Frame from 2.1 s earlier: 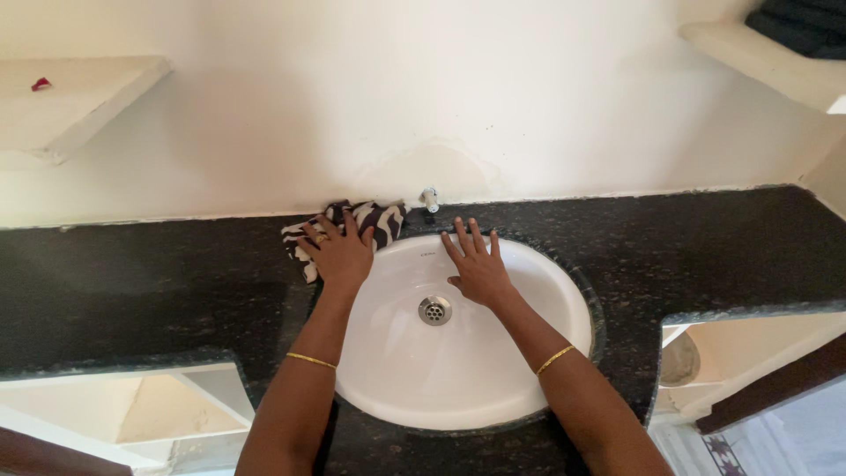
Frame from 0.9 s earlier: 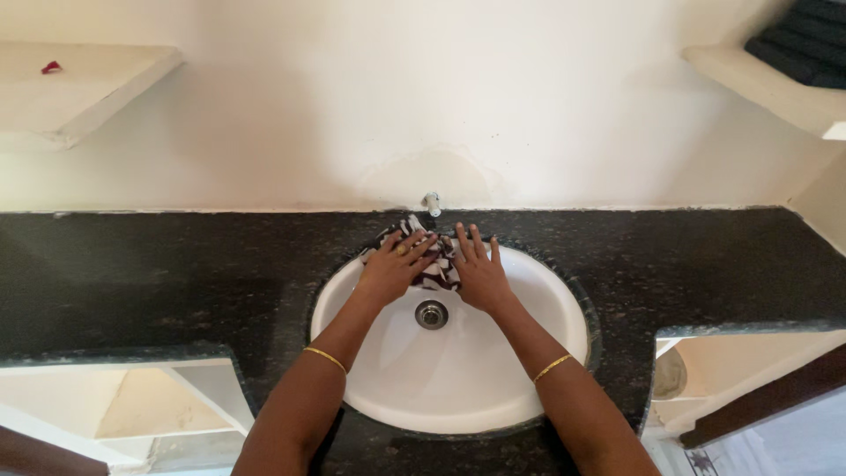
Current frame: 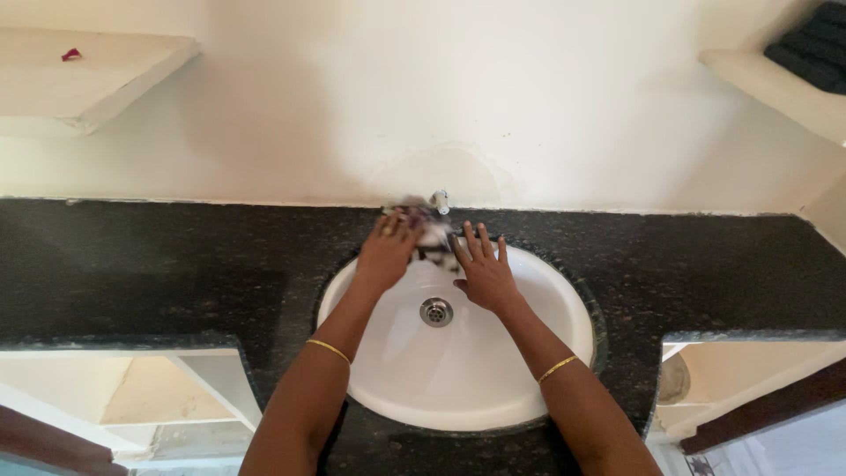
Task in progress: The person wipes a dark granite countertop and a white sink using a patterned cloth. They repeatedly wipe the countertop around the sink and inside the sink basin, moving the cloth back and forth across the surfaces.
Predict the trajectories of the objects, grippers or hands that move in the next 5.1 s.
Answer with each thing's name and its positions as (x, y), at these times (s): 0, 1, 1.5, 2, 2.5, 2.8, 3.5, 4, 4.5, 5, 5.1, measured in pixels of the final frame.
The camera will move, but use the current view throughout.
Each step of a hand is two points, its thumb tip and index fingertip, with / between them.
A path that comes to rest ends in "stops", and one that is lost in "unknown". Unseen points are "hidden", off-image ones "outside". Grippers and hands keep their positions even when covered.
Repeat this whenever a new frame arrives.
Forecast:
black and white patterned cloth: (418, 231) (342, 213) (436, 243) (384, 223) (407, 246) (395, 231) (494, 219) (512, 215) (551, 224) (457, 232) (463, 236)
left hand: (401, 246)/(409, 224) (346, 230)/(328, 214) (420, 265)/(434, 237) (381, 236)/(380, 219) (417, 240)/(410, 212) (370, 205)/(366, 193) (347, 201)/(340, 211) (352, 203)/(343, 213) (356, 205)/(344, 212) (474, 268)/(473, 232) (472, 275)/(466, 235)
right hand: (455, 285)/(455, 244) (455, 285)/(452, 236) (455, 285)/(454, 244) (455, 285)/(451, 236) (431, 254)/(430, 233) (371, 253)/(376, 217) (472, 234)/(473, 211) (491, 234)/(491, 210) (540, 233)/(534, 208) (487, 233)/(487, 202) (498, 228)/(496, 198)

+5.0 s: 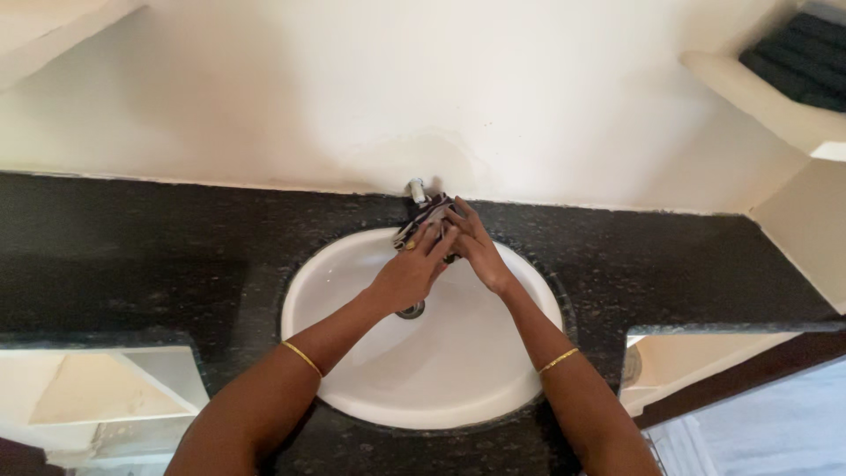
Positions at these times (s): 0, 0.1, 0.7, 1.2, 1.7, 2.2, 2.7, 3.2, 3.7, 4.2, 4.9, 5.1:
black and white patterned cloth: (430, 225) (436, 229) (397, 222) (336, 235) (315, 218) (335, 215) (343, 220) (327, 223) (464, 223) (506, 229) (448, 216) (480, 216)
left hand: (445, 264)/(446, 226) (442, 271)/(439, 229) (382, 236)/(408, 209) (316, 255)/(345, 221) (330, 231)/(319, 199) (342, 228)/(343, 199) (358, 229)/(348, 190) (293, 175)/(284, 165) (311, 190)/(300, 188) (315, 192)/(303, 191) (323, 194)/(310, 192) (333, 201)/(316, 192)
right hand: (460, 228)/(462, 196) (472, 223)/(471, 193) (492, 220)/(488, 203) (488, 225)/(483, 215) (471, 235)/(466, 226) (460, 248)/(454, 240) (410, 245)/(399, 232) (307, 242)/(317, 203) (440, 236)/(458, 204) (476, 232)/(509, 209) (461, 245)/(453, 218) (468, 239)/(479, 208)

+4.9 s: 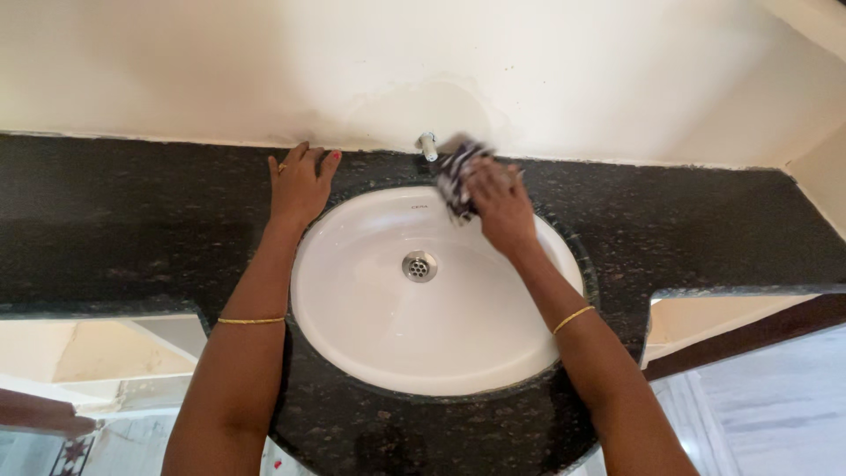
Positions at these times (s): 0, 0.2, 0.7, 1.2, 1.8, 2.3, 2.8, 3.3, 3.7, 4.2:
black and white patterned cloth: (469, 176) (504, 175) (487, 175) (454, 206) (478, 176) (497, 173) (456, 212) (491, 178) (455, 211) (496, 178)
left hand: (336, 155)/(321, 153) (347, 162)/(328, 152) (364, 186)/(344, 160) (364, 186)/(345, 161) (365, 189)/(346, 163) stops
right hand: (484, 207)/(475, 177) (491, 200)/(503, 166) (492, 197)/(493, 165) (470, 226)/(437, 214) (477, 203)/(484, 168) (505, 198)/(482, 169) (468, 228)/(430, 221) (468, 210)/(491, 170) (460, 239)/(431, 230) (480, 204)/(493, 167)

